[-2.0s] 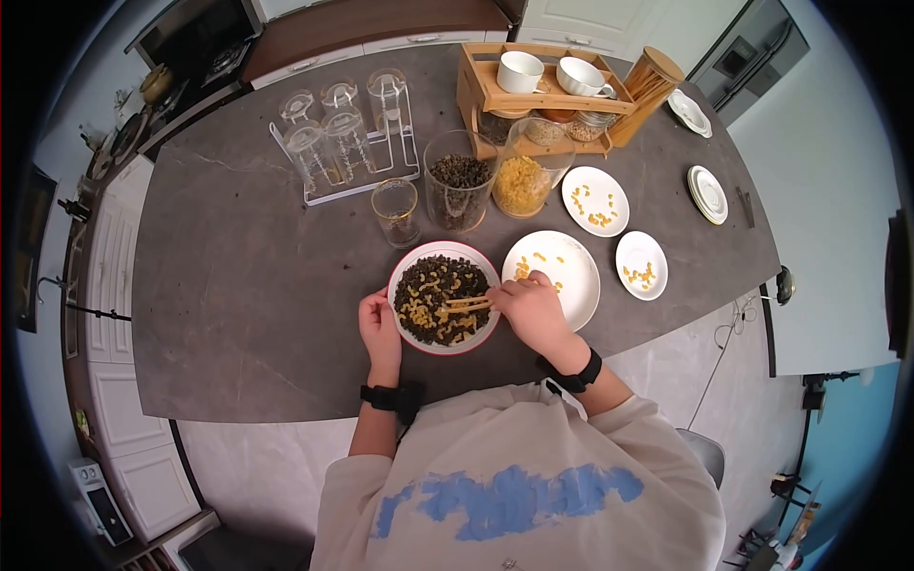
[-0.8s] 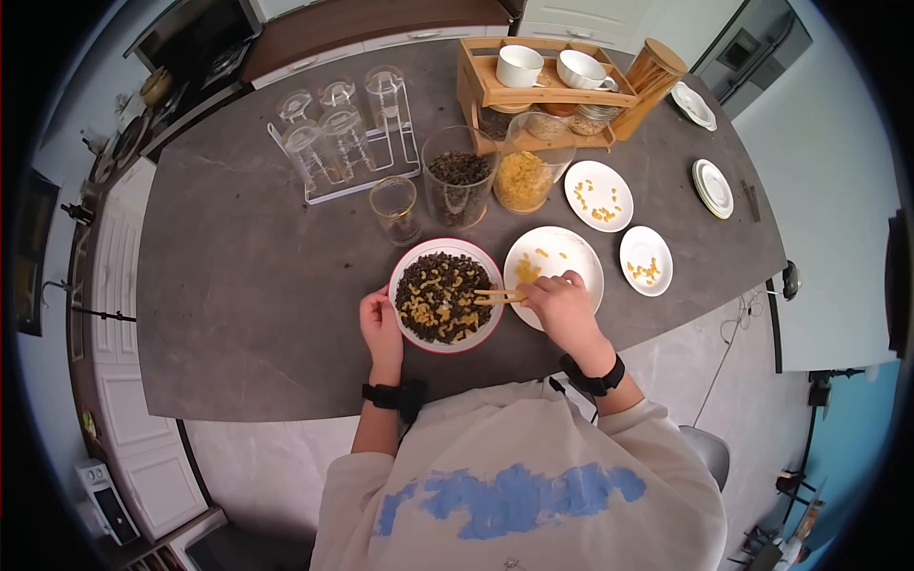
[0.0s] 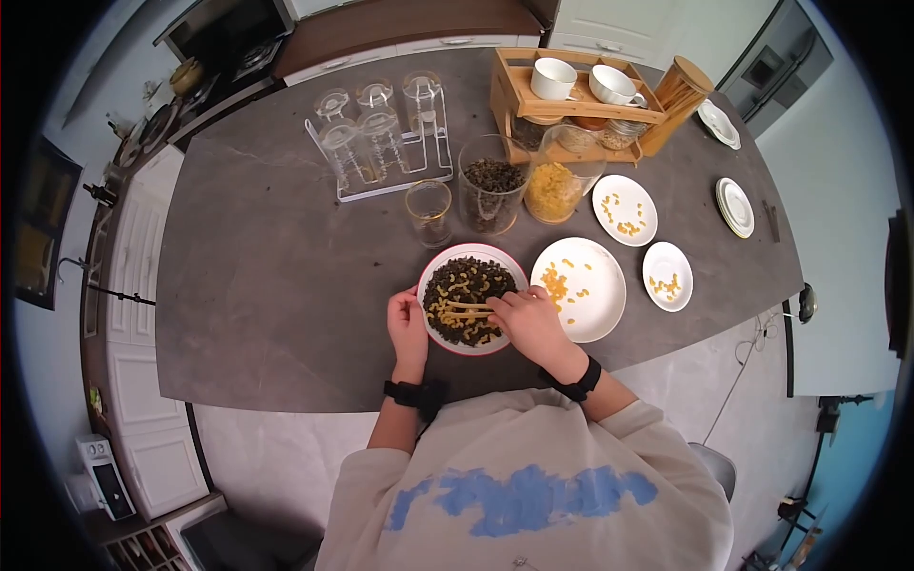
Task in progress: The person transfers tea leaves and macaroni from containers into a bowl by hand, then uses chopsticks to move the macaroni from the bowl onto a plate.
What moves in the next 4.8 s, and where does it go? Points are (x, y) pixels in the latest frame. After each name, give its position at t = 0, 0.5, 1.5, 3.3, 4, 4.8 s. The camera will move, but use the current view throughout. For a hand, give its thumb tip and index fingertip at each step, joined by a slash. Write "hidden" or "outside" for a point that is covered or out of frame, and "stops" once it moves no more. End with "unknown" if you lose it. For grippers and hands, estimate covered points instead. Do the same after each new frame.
small wooden tongs: (468, 310) (463, 315) (496, 305) (458, 290) (461, 293) (552, 287)
right hand: (494, 319)/(494, 305) (489, 326)/(489, 312) (525, 317)/(523, 305) (485, 298)/(482, 286) (489, 300)/(486, 288) (574, 300)/(575, 290)

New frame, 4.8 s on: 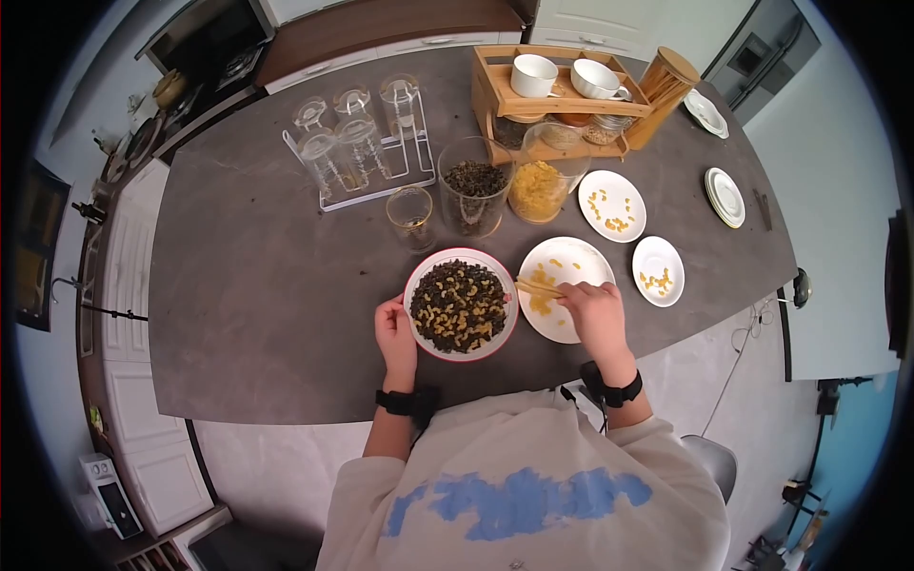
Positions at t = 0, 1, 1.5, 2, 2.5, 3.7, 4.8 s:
small wooden tongs: (540, 290) (446, 296) (447, 302) (492, 302) (551, 294) (450, 316) (441, 315)
right hand: (563, 302)/(563, 292) (474, 303)/(470, 291) (474, 307)/(470, 295) (522, 310)/(519, 301) (573, 304)/(574, 296) (481, 318)/(473, 305) (471, 321)/(468, 309)

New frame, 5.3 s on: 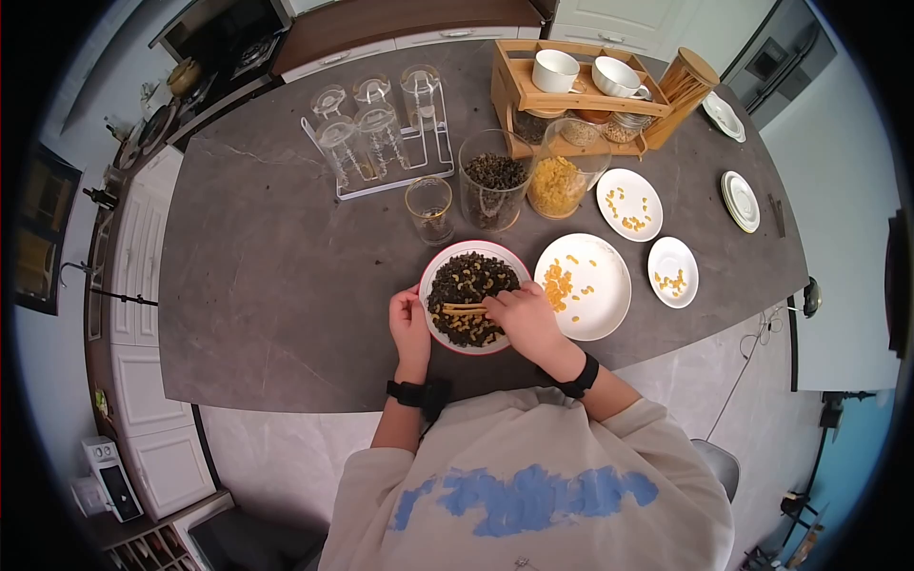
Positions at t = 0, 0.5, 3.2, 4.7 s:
small wooden tongs: (464, 308) (512, 302) (455, 316) (499, 308)
right hand: (494, 316)/(491, 306) (539, 311)/(538, 302) (482, 321)/(480, 309) (532, 306)/(525, 300)

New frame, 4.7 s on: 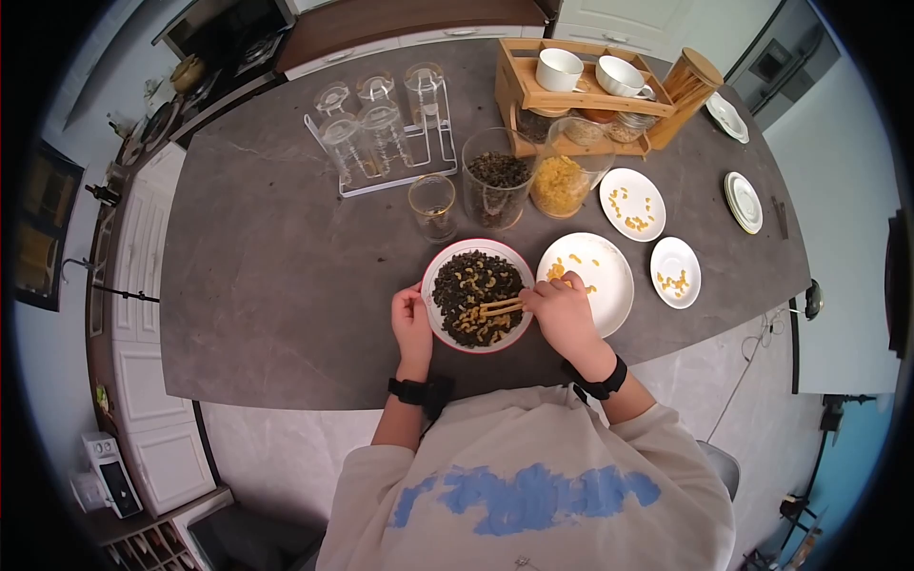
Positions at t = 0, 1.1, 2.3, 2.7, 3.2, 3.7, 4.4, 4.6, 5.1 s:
small wooden tongs: (501, 307) (535, 312) (503, 319) (504, 320) (567, 295) (545, 281) (495, 264) (496, 267) (546, 278)
right hand: (535, 305)/(528, 299) (561, 319)/(561, 308) (533, 324)/(528, 312) (536, 321)/(531, 314) (593, 304)/(592, 296) (568, 295)/(569, 281) (521, 271)/(521, 266) (523, 272)/(522, 267) (572, 289)/(573, 281)

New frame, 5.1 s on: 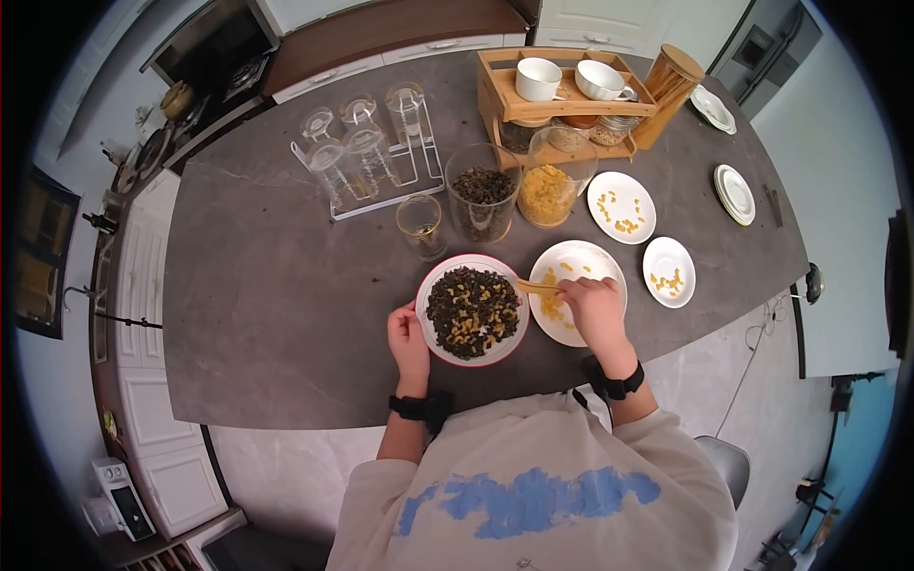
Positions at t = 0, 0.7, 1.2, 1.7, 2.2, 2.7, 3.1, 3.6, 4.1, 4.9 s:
small wooden tongs: (537, 288) (511, 286) (476, 285) (486, 284) (488, 285) (563, 289) (540, 283) (466, 289) (488, 289) (551, 287)
right hand: (563, 298)/(564, 290) (537, 298)/(537, 285) (502, 287)/(503, 282) (514, 290)/(513, 282) (516, 289)/(515, 283) (584, 299)/(586, 291) (562, 296)/(563, 286) (493, 293)/(492, 287) (514, 297)/(515, 286) (573, 300)/(574, 289)

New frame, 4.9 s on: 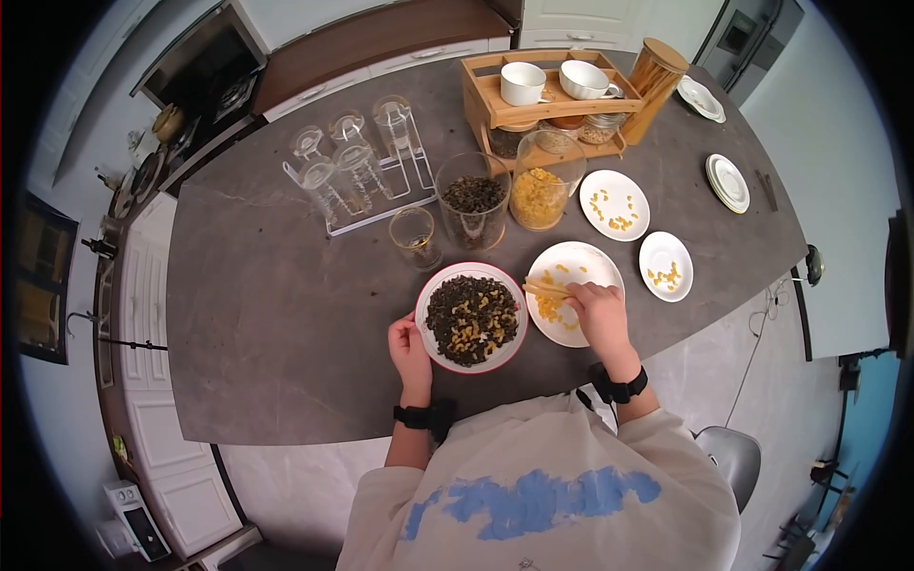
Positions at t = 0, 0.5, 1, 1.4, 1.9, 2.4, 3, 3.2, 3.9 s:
small wooden tongs: (547, 290) (508, 290) (512, 292) (509, 293) (529, 293) (549, 291) (497, 299) stops
right hand: (570, 301)/(570, 290) (536, 294)/(534, 286) (540, 295)/(538, 292) (539, 296)/(534, 290) (556, 299)/(555, 292) (573, 301)/(572, 290) (525, 303)/(525, 295) stops

